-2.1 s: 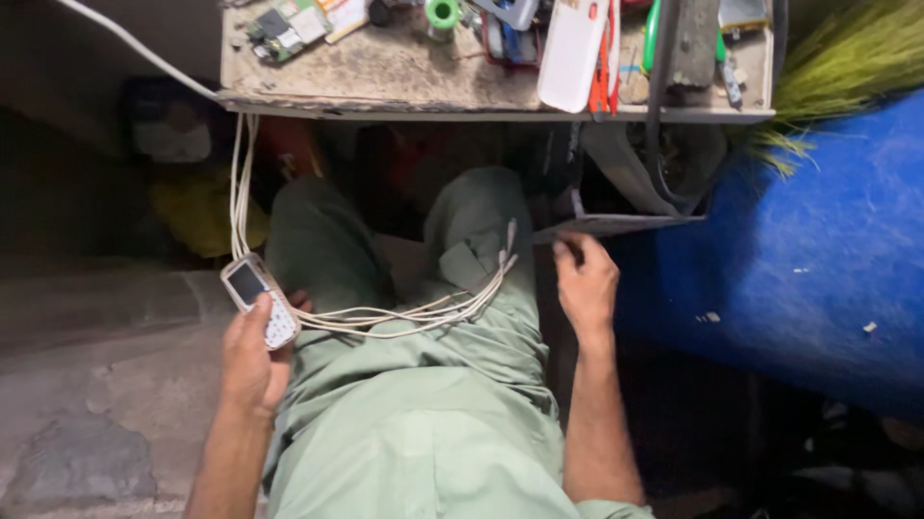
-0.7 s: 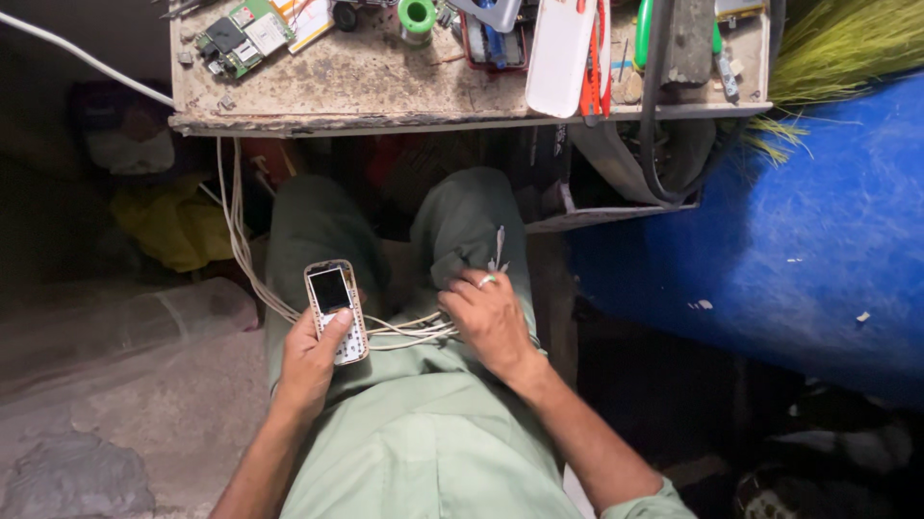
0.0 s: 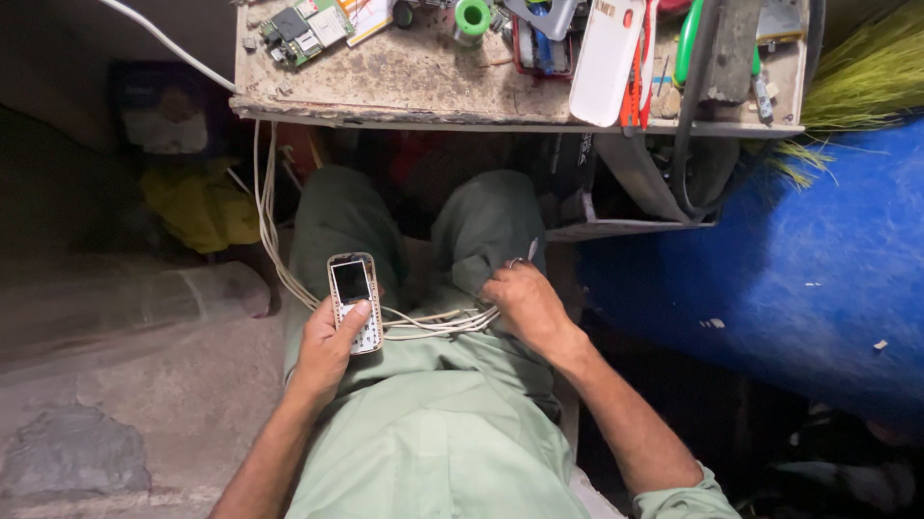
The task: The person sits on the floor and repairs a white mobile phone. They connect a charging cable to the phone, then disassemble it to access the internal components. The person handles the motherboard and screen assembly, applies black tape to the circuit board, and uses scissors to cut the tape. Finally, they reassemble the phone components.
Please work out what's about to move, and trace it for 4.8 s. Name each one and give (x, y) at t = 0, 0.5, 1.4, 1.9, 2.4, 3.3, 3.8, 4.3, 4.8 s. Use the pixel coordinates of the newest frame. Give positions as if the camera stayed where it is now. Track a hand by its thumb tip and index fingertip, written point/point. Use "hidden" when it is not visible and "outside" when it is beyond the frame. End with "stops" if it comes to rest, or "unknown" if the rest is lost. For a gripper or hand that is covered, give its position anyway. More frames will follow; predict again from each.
white keypad mobile phone: (355, 303) (344, 302) (368, 288) (359, 272) (351, 276) (314, 267) (313, 265) (299, 269) (306, 264)
white charging cable: (426, 327) (436, 330) (462, 337) (421, 359) (421, 360) (376, 340) (370, 328) (367, 332) (366, 337)
left hand: (366, 306)/(376, 296) (352, 306)/(365, 288) (385, 313)/(388, 300) (379, 289)/(386, 279) (377, 297)/(382, 285) (315, 271)/(333, 264) (314, 269)/(335, 266) (322, 276)/(325, 268) (336, 274)/(336, 263)
right hand: (499, 302)/(490, 298) (583, 253)/(584, 244) (521, 289)/(518, 285) (475, 329)/(460, 313) (487, 319)/(473, 322) (396, 313)/(382, 304) (376, 324)/(380, 306) (383, 321)/(379, 309) (383, 320)/(381, 309)

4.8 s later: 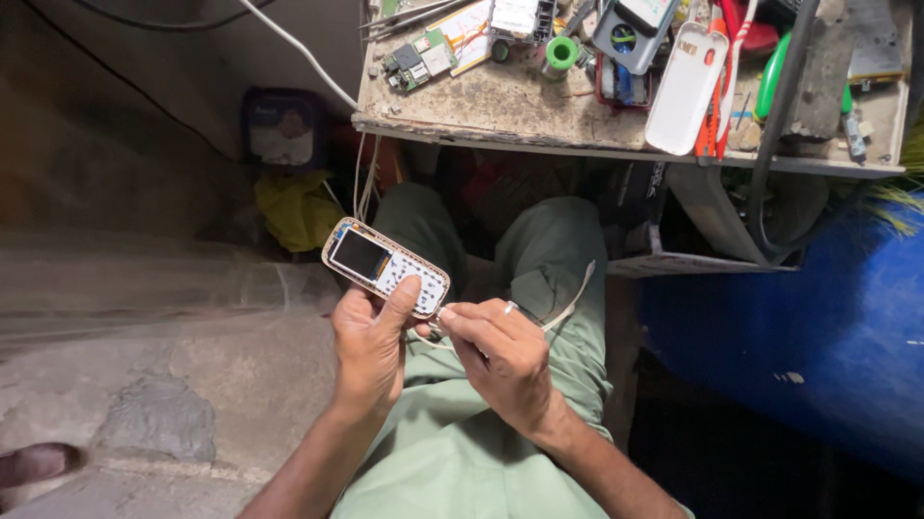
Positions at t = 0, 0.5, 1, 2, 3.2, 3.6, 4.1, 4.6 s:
white keypad mobile phone: (385, 268) (384, 266) (396, 261) (439, 315) (444, 322) (414, 315) (407, 327) (409, 332)
white charging cable: (430, 342) (430, 344) (432, 344) (466, 355) (480, 356) (470, 334) (450, 325) (458, 318)
left hand: (411, 280)/(411, 270) (409, 277)/(412, 271) (416, 277)/(418, 268) (438, 344)/(459, 298) (444, 340)/(464, 306) (427, 353)/(431, 304) (409, 370)/(411, 327) (427, 374)/(429, 335)
right hand: (448, 326)/(450, 315) (449, 323)/(449, 314) (455, 322)/(451, 311) (464, 324)/(463, 322) (479, 316)/(474, 315) (502, 323)/(482, 295) (456, 353)/(453, 330) (462, 351)/(454, 333)

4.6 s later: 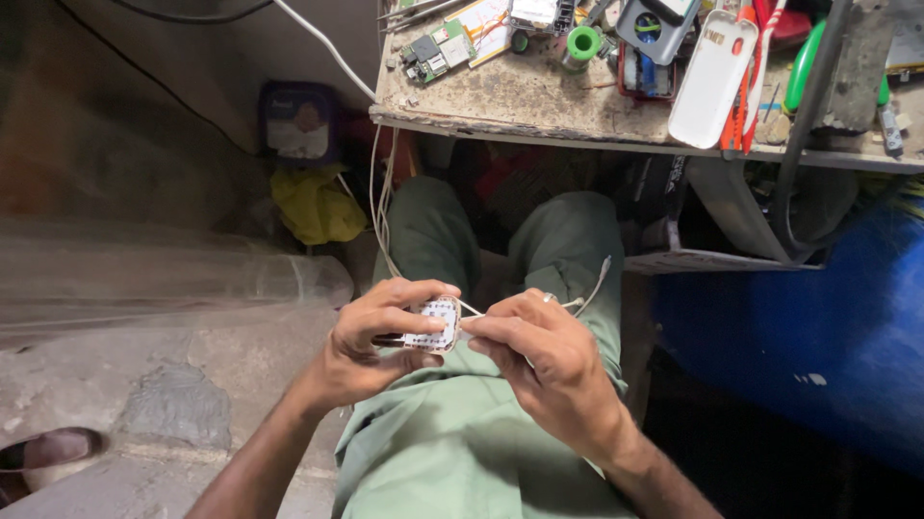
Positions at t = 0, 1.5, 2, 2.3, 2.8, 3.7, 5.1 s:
white keypad mobile phone: (422, 326) (435, 324) (438, 330) (440, 330) (433, 328) (434, 348) (447, 385)
white charging cable: (471, 311) (484, 339) (484, 345) (484, 347) (484, 329) (475, 329) (472, 355)
left hand: (439, 368)/(442, 328) (451, 364)/(459, 336) (449, 365)/(459, 339) (448, 366)/(459, 341) (445, 364)/(453, 333) (423, 388)/(435, 343) (458, 396)/(470, 348)
right hand: (474, 345)/(467, 327) (488, 346)/(489, 329) (490, 346)/(489, 334) (489, 349)/(489, 335) (500, 343)/(501, 325) (479, 361)/(474, 342) (481, 393)/(477, 374)

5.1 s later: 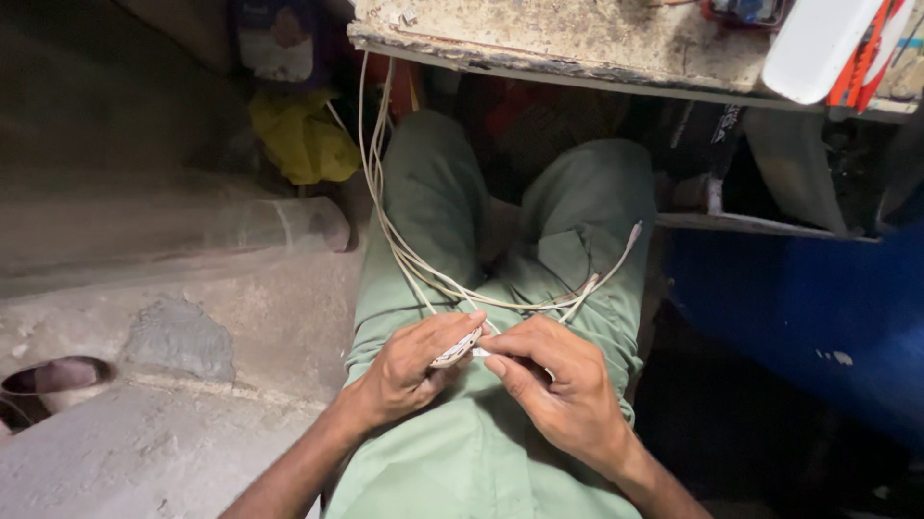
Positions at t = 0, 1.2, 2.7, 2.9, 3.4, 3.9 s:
white keypad mobile phone: (453, 350) (456, 359) (450, 354) (451, 348) (464, 342) (470, 363)
left hand: (464, 360)/(482, 313) (452, 370)/(485, 337) (461, 372)/(480, 345) (472, 363)/(484, 340) (444, 367)/(483, 322) (445, 373)/(479, 338)
right hand: (492, 365)/(488, 344) (484, 381)/(489, 356) (474, 361)/(483, 346) (484, 351)/(480, 330) (494, 362)/(498, 344) (493, 379)/(497, 366)

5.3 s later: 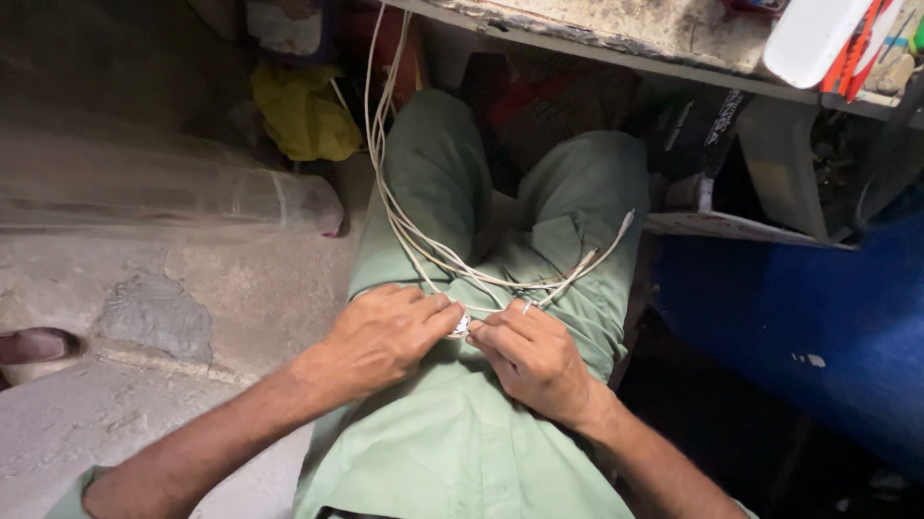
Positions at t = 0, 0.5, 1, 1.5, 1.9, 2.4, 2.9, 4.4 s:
white keypad mobile phone: (456, 326) (458, 324) (457, 318) (454, 319) (454, 316) (451, 312) (424, 283) (495, 229)
white charging cable: (476, 307) (479, 305) (479, 308) (471, 305) (471, 305) (470, 296) (506, 341) (494, 321)
left hand: (430, 337)/(455, 309) (432, 335)/(459, 308) (432, 333)/(457, 308) (428, 328)/(455, 305) (428, 327)/(452, 304) (431, 325)/(455, 300) (455, 302)/(479, 275) (444, 155)/(485, 175)
right hand: (473, 340)/(476, 333) (473, 338)/(482, 334) (475, 333)/(480, 330) (470, 328)/(474, 324) (468, 327)/(471, 321) (467, 323)/(471, 316) (486, 300)/(465, 287) (514, 260)/(503, 247)

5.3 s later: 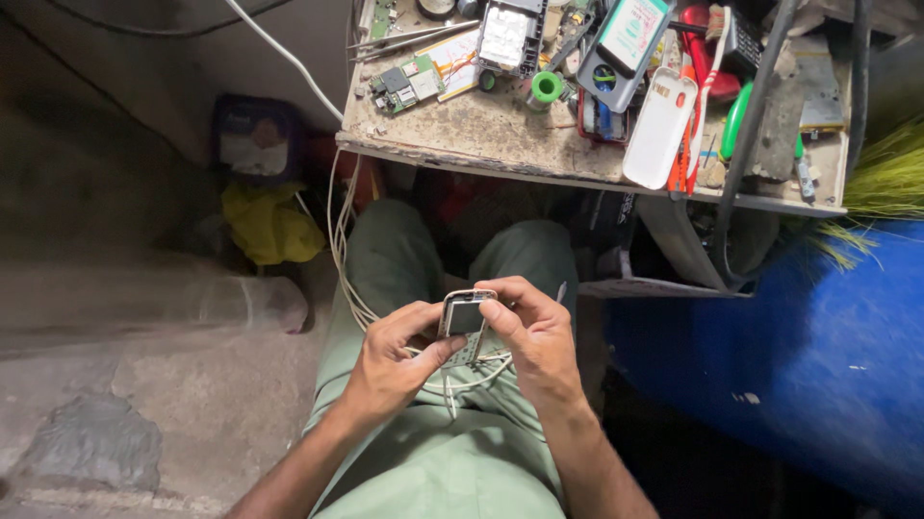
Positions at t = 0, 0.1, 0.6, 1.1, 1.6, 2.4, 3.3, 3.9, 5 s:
white keypad mobile phone: (462, 323) (464, 322) (457, 308) (446, 294) (456, 287) (410, 256) (396, 279) stops
white charging cable: (450, 396) (451, 397) (451, 397) (447, 382) (458, 378) (436, 368) (428, 369) stops
left hand: (462, 345)/(465, 308) (461, 346)/(464, 309) (454, 319)/(454, 296) (446, 305)/(448, 285) (455, 298)/(454, 279) (427, 270)/(423, 257) (437, 284)/(436, 278) (436, 282)/(432, 278) (438, 288)/(436, 293)
right hand: (487, 309)/(479, 292) (487, 308)/(480, 291) (474, 329)/(464, 311) (548, 301)/(530, 260) (478, 312)/(465, 297) (442, 323)/(455, 312) (443, 331)/(453, 324) (447, 332)/(454, 320) (448, 341)/(453, 331)

